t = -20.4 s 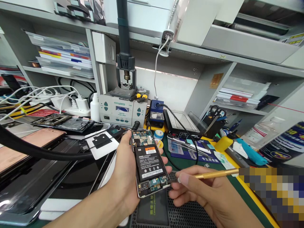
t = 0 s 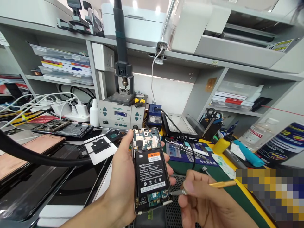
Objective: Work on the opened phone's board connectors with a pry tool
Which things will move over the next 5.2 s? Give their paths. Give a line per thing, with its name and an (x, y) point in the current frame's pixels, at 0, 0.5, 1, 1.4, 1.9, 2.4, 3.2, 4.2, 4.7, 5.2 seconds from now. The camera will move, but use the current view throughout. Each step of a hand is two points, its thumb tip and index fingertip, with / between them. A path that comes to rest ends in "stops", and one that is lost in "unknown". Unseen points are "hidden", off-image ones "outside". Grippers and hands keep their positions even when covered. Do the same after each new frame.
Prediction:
opened smartphone with exposed battery: (150, 168) (150, 168) (149, 167) (149, 166) (148, 164) (146, 161) (150, 171) (148, 172) (149, 171) (150, 169)
gold-handled pry knife: (204, 187) (203, 186) (205, 191) (202, 189) (207, 183) (205, 185) (220, 178) (222, 177) (228, 185) (230, 185)
left hand: (136, 133)/(165, 148) (136, 133)/(163, 147) (136, 133)/(163, 148) (135, 132)/(163, 150) (133, 131)/(161, 143) (133, 130)/(160, 139) (145, 135)/(166, 145) (141, 138)/(166, 154) (142, 137)/(162, 146) (143, 134)/(166, 142)
right hand: (180, 179)/(187, 191) (181, 180)/(189, 195) (179, 181)/(186, 197) (175, 179)/(184, 194) (182, 173)/(194, 189) (174, 185)/(186, 192) (194, 170)/(203, 182) (195, 170)/(205, 182) (200, 182)/(202, 183) (202, 184)/(202, 185)

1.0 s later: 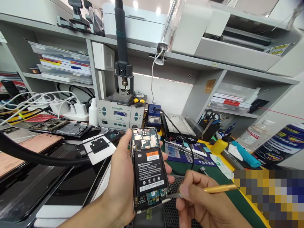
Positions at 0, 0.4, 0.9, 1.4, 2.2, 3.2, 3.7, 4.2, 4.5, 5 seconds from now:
opened smartphone with exposed battery: (149, 167) (148, 166) (147, 164) (146, 161) (149, 171) (147, 172) (148, 171) (150, 169) stops
gold-handled pry knife: (204, 191) (201, 189) (206, 183) (203, 186) (219, 178) (220, 177) (227, 185) stops
left hand: (135, 133)/(163, 148) (134, 132)/(163, 151) (133, 131)/(161, 143) (132, 130)/(160, 140) (145, 135)/(166, 146) (141, 138)/(166, 154) (141, 137)/(161, 146) (143, 134)/(166, 142) (143, 133)/(166, 141) (143, 132)/(167, 142)
right hand: (178, 181)/(185, 197) (175, 179)/(183, 194) (181, 173)/(193, 189) (173, 185)/(185, 192) (193, 170)/(202, 182) (194, 171)/(204, 182) (199, 182)/(201, 183) (201, 184)/(201, 185) stops

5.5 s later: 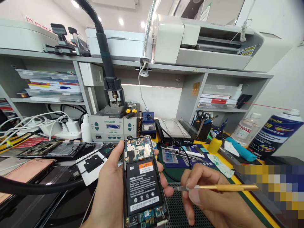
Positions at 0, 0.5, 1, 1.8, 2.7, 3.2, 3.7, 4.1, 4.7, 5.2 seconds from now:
opened smartphone with exposed battery: (143, 181) (142, 181) (139, 177) (131, 161) (131, 161) (132, 161) (135, 166) (138, 171) (146, 177) (160, 163)
gold-handled pry knife: (215, 187) (217, 191) (206, 188) (176, 206) (170, 201) (165, 205) (165, 205) (163, 218) (166, 219) (169, 219)
left hand: (133, 142)/(159, 151) (132, 143)/(158, 152) (127, 142)/(154, 149) (113, 136)/(141, 140) (113, 136)/(142, 141) (116, 136)/(143, 141) unknown
right hand: (189, 189)/(191, 189) (190, 192)/(192, 193) (178, 189)/(181, 193) (163, 205)/(157, 192) (165, 192)/(163, 197) (164, 205)/(160, 201) (168, 209)/(163, 211) (160, 209)/(161, 206) (166, 218)/(162, 212) (187, 182)/(182, 180)

